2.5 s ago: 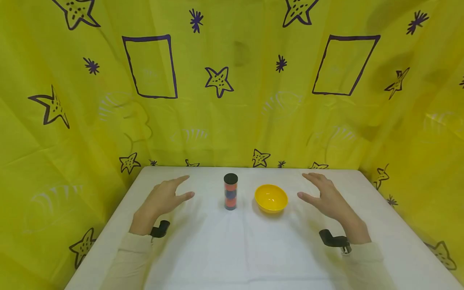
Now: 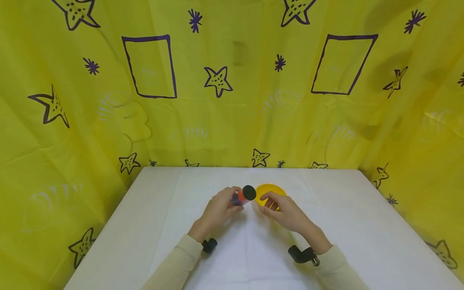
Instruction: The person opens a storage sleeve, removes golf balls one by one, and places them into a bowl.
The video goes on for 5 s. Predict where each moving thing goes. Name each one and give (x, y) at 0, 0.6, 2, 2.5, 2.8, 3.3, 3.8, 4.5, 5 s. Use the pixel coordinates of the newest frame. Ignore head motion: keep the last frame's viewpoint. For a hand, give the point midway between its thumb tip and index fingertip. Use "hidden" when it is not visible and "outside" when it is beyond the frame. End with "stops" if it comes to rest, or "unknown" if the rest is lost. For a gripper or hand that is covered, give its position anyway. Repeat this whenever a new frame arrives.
clear plastic tube: (241, 197) (244, 204) (240, 207) (234, 205) (231, 199) (228, 193) (225, 190) stops
black round cap: (249, 193) (261, 200) (259, 203) (257, 204) (256, 207) (251, 215) (249, 220) (249, 223) (250, 226)
orange golf ball: (243, 196) (252, 202) (249, 205) (243, 204) (240, 197) (237, 191) (233, 187) stops
blue golf ball: (236, 199) (242, 204) (238, 207) (230, 206) (228, 200) (226, 195) (222, 191) stops
left hand: (245, 200) (252, 206) (248, 210) (240, 208) (237, 203) (234, 197) (231, 193) stops
right hand: (264, 207) (263, 201) (260, 206) (260, 207) (260, 210) (255, 218) (253, 222) (254, 225) (255, 229)

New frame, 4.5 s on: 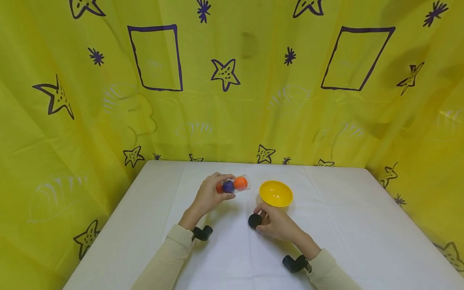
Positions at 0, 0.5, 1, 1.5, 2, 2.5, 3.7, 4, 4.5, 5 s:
clear plastic tube: (232, 185) (232, 186) (234, 188) (236, 189) (240, 192) stops
orange golf ball: (241, 183) (241, 183) (243, 186) (245, 189) (250, 192) (251, 193) (254, 195) (257, 196) (264, 196) (268, 193)
blue golf ball: (228, 186) (229, 187) (231, 188) (232, 189) stops
left hand: (238, 188) (239, 188) (240, 191) (243, 192) stops
right hand: (259, 223) (261, 227) (260, 226) (260, 213) (262, 201) (261, 199) (262, 199) (262, 198) (264, 199) (269, 195)

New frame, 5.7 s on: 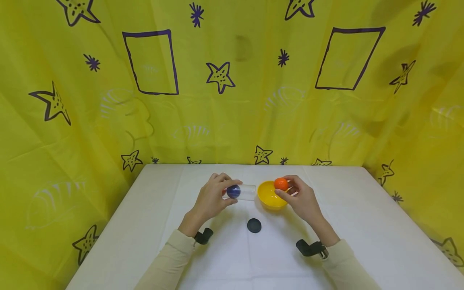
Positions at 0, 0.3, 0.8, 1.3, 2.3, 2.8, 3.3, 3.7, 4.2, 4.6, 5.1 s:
orange golf ball: (281, 184) (284, 184) (284, 187) (280, 192) (272, 201) stops
blue golf ball: (233, 191) (234, 191) (234, 192) (234, 191) (234, 192) (235, 191) (234, 192) (236, 193) (240, 195) (246, 196) (258, 199)
orange golf ball: (225, 193) (225, 193) (225, 193) (225, 193) (225, 193) (225, 192) (225, 192) (226, 193) (228, 194) (232, 194) (244, 197)
right hand: (283, 186) (286, 185) (285, 189) (283, 193) (287, 190) (286, 187) (270, 199) (264, 200) stops

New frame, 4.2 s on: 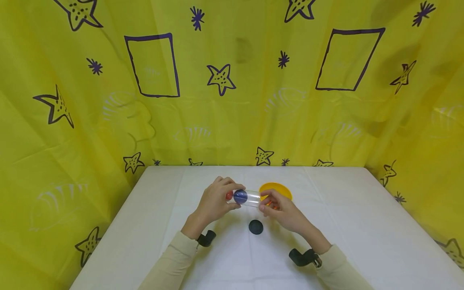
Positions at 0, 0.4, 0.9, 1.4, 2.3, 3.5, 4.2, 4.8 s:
blue golf ball: (241, 197) (247, 197) (259, 200) (261, 200) (262, 198) (277, 187) (285, 187) (285, 192)
orange golf ball: (229, 195) (233, 195) (245, 198) (247, 198) stops
right hand: (263, 203) (263, 202) (263, 203) (264, 203) (264, 201) (281, 188) (289, 187) (289, 193)

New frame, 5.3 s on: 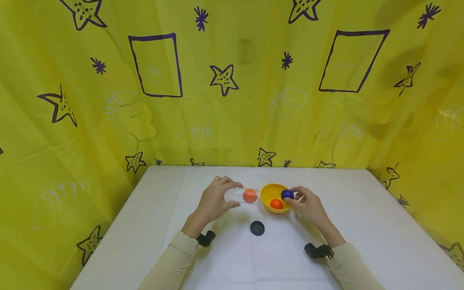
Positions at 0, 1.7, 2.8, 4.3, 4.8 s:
orange golf ball: (249, 196) hidden (252, 197) (268, 200) (276, 195)
right hand: (291, 196) (291, 191) (272, 200) (269, 201) (275, 197)

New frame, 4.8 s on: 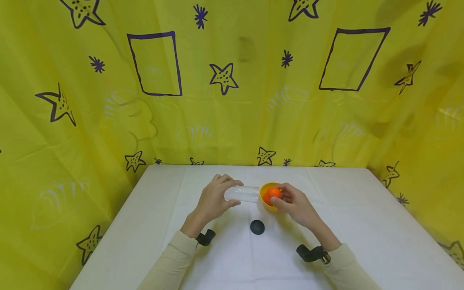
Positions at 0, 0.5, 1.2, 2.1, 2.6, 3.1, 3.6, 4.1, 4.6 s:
clear plastic tube: (241, 193) (241, 193) (242, 192) (240, 190) (240, 190) (240, 191) (241, 191) (237, 191) (231, 193)
orange golf ball: (276, 194) (281, 189) (285, 186) (284, 186) (281, 187) (278, 190) (276, 194) stops
right hand: (275, 196) (282, 190) (287, 186) (286, 186) (284, 187) (284, 188) (288, 190) (293, 193) (300, 192)

